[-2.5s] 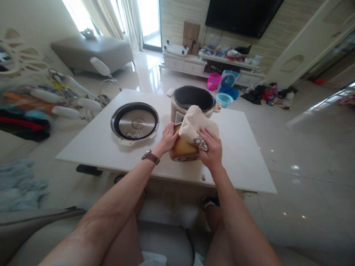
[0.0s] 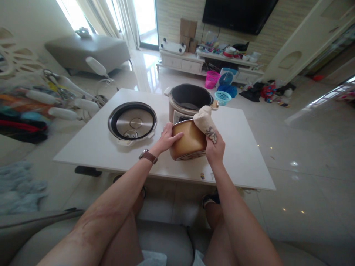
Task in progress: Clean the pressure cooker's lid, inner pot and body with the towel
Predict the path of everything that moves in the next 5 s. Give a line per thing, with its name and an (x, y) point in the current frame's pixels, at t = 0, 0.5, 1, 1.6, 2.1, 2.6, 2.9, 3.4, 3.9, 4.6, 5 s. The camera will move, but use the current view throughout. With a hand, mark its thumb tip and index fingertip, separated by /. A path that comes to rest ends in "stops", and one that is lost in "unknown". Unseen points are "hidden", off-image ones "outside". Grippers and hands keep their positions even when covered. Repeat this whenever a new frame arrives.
golden inner pot: (189, 140) (190, 139) (190, 140) (192, 140) (190, 140) (181, 148) (186, 141) (190, 139) stops
beige patterned towel: (205, 123) (215, 127) (217, 128) (218, 128) (216, 127) (193, 127) (201, 122) (216, 127) stops
left hand: (182, 133)/(176, 131) (178, 132)/(174, 132) (175, 128)/(173, 132) (174, 131)/(175, 130) (180, 128)/(179, 126) (177, 129)/(175, 130) (177, 128)/(174, 131) (172, 128)/(172, 134) (179, 129)/(178, 126) stops
right hand: (207, 135)/(206, 128) (214, 134)/(211, 134) (216, 134)/(212, 135) (217, 134)/(214, 134) (215, 134)/(212, 135) (195, 145)/(191, 132) (203, 138)/(203, 128) (215, 134)/(212, 136) stops

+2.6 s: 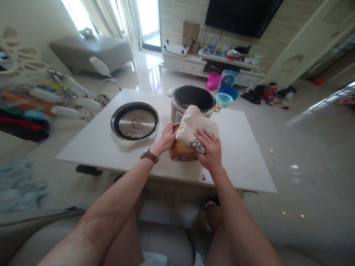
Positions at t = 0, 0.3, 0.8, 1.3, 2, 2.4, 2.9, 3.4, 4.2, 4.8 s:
golden inner pot: (183, 149) (188, 142) (192, 140) (192, 140) (192, 141) (192, 141) (191, 141) (187, 142) (191, 141) (192, 141)
beige patterned towel: (195, 128) (203, 123) (218, 129) (218, 129) (216, 129) (216, 129) (216, 129) (207, 123) (215, 128) (212, 126)
right hand: (197, 146)/(194, 133) (206, 139)/(205, 130) (217, 136)/(214, 137) (217, 136)/(214, 137) (215, 136)/(213, 139) (215, 136)/(213, 138) (215, 136)/(213, 138) (206, 140)/(205, 130) (216, 137)/(213, 134) (214, 136)/(212, 131)

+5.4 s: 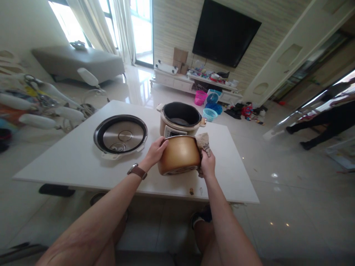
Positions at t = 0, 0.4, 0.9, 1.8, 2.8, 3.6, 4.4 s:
golden inner pot: (180, 155) (173, 162) (179, 156) (171, 165) (168, 170) (178, 160) (176, 161)
beige patterned towel: (204, 144) (184, 142) (203, 144) (184, 143) (180, 145) (201, 145) (192, 141)
left hand: (168, 141)/(165, 147) (169, 141)/(164, 149) (167, 141)/(162, 149) (169, 141)/(165, 152) (169, 143)/(163, 152) (168, 141)/(158, 151) (169, 144)/(157, 153)
right hand: (203, 150)/(200, 149) (187, 157)/(184, 147) (202, 150)/(199, 149) (188, 159)/(184, 148) (183, 164)/(178, 150) (201, 150)/(198, 151) (195, 152)/(193, 147)

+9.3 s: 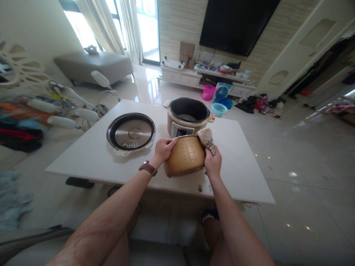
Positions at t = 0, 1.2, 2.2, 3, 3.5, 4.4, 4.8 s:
golden inner pot: (185, 156) (188, 154) (184, 156) (187, 155) (186, 154) (180, 163) (188, 154)
beige patterned towel: (206, 139) (210, 140) (200, 136) (208, 139) (207, 139) (190, 141) (211, 140)
right hand: (207, 148)/(205, 148) (211, 148)/(209, 147) (203, 150)/(201, 142) (210, 147)/(208, 148) (208, 148)/(207, 148) (194, 158)/(190, 146) (211, 147)/(209, 148)

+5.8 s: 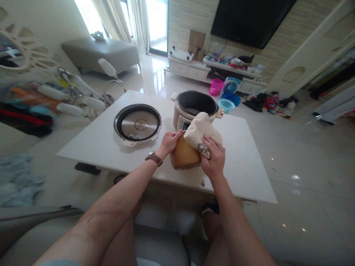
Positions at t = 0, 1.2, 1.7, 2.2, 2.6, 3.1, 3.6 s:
beige patterned towel: (201, 132) (204, 133) (195, 133) (213, 139) (195, 132) (216, 139) (206, 132)
left hand: (182, 129)/(173, 141) (180, 127)/(169, 139) (177, 124)/(168, 136) (174, 125)/(165, 137) (175, 125)/(167, 138) (170, 126)/(165, 139) (181, 128)/(169, 139)
right hand: (201, 151)/(199, 140) (204, 149)/(203, 140) (196, 151)/(193, 139) (211, 144)/(208, 145) (196, 151)/(194, 140) (214, 144)/(211, 143) (205, 147)/(205, 140)

